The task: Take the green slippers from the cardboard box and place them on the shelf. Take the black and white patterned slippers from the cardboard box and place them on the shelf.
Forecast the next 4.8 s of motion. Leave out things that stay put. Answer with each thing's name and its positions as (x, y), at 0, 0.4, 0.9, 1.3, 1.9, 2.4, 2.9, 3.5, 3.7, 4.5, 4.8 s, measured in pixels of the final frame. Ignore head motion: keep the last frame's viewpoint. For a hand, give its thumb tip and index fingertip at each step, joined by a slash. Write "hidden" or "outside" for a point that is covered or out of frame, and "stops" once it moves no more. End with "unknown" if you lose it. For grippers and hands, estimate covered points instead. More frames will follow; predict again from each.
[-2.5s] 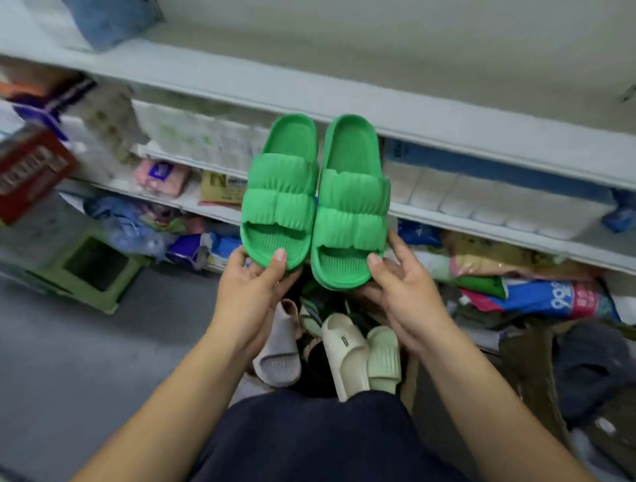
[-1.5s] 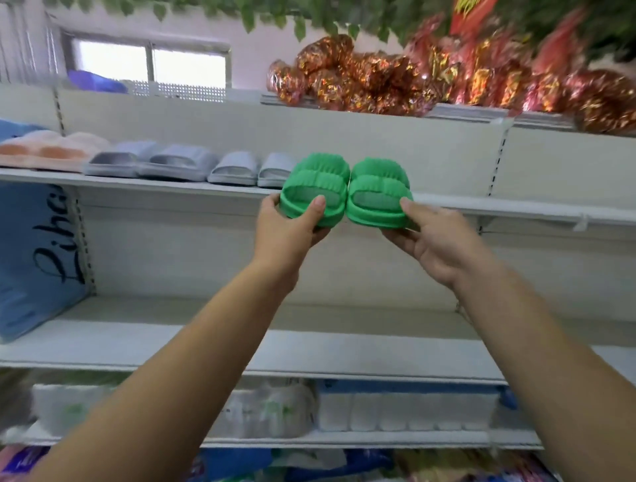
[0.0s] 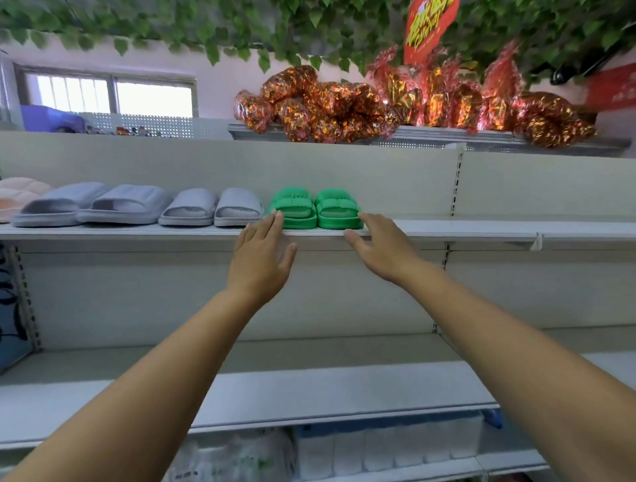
left hand: (293, 242)/(279, 214) (290, 401)/(275, 362) outside outside outside outside outside outside outside outside outside
right hand: (347, 231)/(359, 217) (350, 399)/(353, 350) outside outside outside outside outside outside outside outside outside

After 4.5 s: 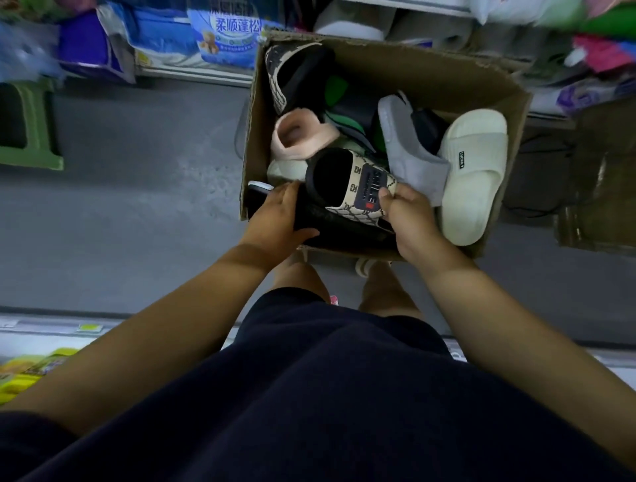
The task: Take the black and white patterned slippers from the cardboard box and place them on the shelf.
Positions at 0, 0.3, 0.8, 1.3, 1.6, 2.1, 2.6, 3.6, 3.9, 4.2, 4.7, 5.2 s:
black and white patterned slipper: (356, 187) (355, 186) (256, 183) (218, 206) (234, 195) (391, 218) hidden hidden hidden hidden hidden hidden
black and white patterned slipper: (298, 75) (298, 75) (298, 75) (307, 87) (347, 106) (607, 258) hidden hidden hidden hidden hidden hidden
left hand: (317, 233)/(299, 185) (322, 204)/(303, 183) (182, 193)/(196, 198) (150, 250)/(165, 244) (173, 248)/(194, 244) (410, 316)/(399, 288) unknown
right hand: (377, 189)/(370, 195) (383, 192)/(374, 190) (325, 107)/(325, 124) (317, 87)/(338, 99) (370, 126)/(383, 117) outside/(600, 291) unknown

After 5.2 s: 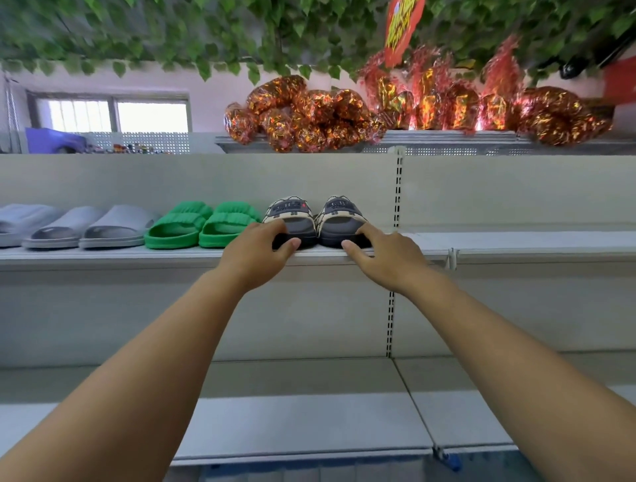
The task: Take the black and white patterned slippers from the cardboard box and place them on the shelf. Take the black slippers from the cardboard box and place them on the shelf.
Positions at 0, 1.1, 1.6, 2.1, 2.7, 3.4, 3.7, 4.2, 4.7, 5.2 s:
left hand: (298, 238)/(286, 240) outside outside outside outside outside outside outside outside outside
right hand: (347, 242)/(359, 240) outside outside outside outside outside outside outside outside outside

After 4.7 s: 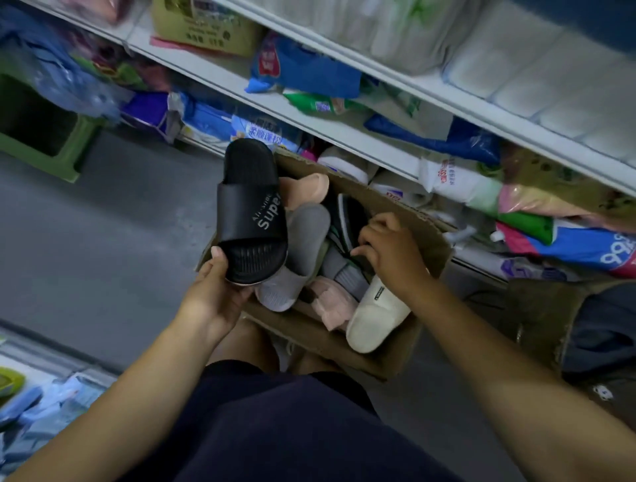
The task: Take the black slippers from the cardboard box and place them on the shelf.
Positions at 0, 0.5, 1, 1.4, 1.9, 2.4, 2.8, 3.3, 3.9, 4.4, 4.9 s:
black slipper with Super lettering: (252, 213) (150, 227) (300, 248) (355, 346) (379, 368) outside hidden hidden hidden hidden hidden
black slipper with Super lettering: (352, 223) (286, 282) (292, 289) (296, 294) (305, 289) outside hidden hidden hidden hidden hidden
left hand: (219, 247)/(241, 247) (116, 261)/(148, 258) (254, 266)/(264, 280) (264, 306)/(251, 293) (267, 312)/(254, 322) outside outside unknown
right hand: (356, 251)/(368, 249) (243, 322)/(252, 314) (283, 301)/(291, 294) (326, 383)/(327, 377) (357, 404)/(356, 393) outside outside unknown

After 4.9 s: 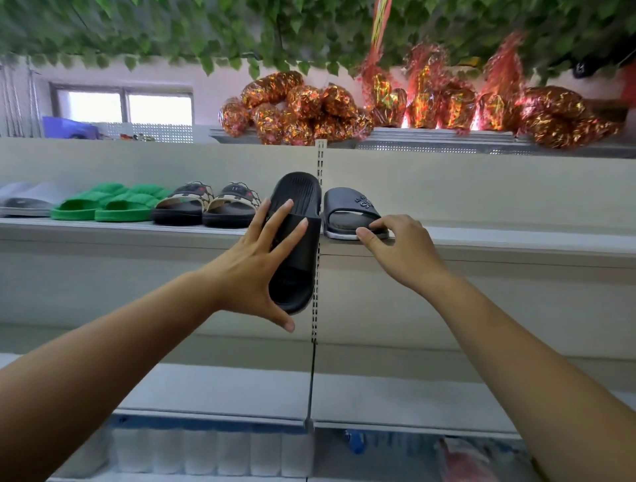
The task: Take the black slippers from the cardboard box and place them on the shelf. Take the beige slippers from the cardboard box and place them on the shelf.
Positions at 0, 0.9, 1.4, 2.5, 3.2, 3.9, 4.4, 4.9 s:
black slipper with Super lettering: (293, 241) (294, 207) (295, 208) hidden hidden hidden hidden hidden
left hand: (296, 327)/(302, 219) (299, 227)/(303, 207) (295, 225)/(300, 210) outside outside outside outside outside
right hand: (361, 231)/(367, 232) (342, 225)/(350, 232) (341, 223)/(348, 227) outside outside outside outside outside

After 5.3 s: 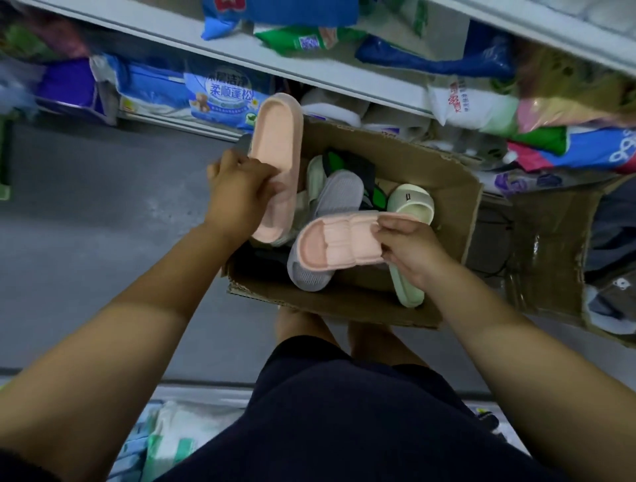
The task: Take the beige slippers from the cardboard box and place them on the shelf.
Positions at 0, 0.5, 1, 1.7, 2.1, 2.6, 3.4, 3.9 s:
pinkish beige slipper: (275, 167) (338, 219) (326, 245) (331, 259) (452, 295) outside hidden hidden
pinkish beige slipper: (348, 241) (376, 228) (395, 260) (401, 292) (516, 319) outside hidden hidden
left hand: (277, 184)/(271, 178) (338, 212)/(343, 207) (320, 266)/(283, 234) (332, 269)/(314, 268) (445, 325)/(417, 295) outside unknown
right hand: (370, 230)/(373, 219) (352, 279)/(351, 265) (398, 312)/(392, 304) (400, 336)/(396, 330) (501, 368)/(488, 346) outside unknown

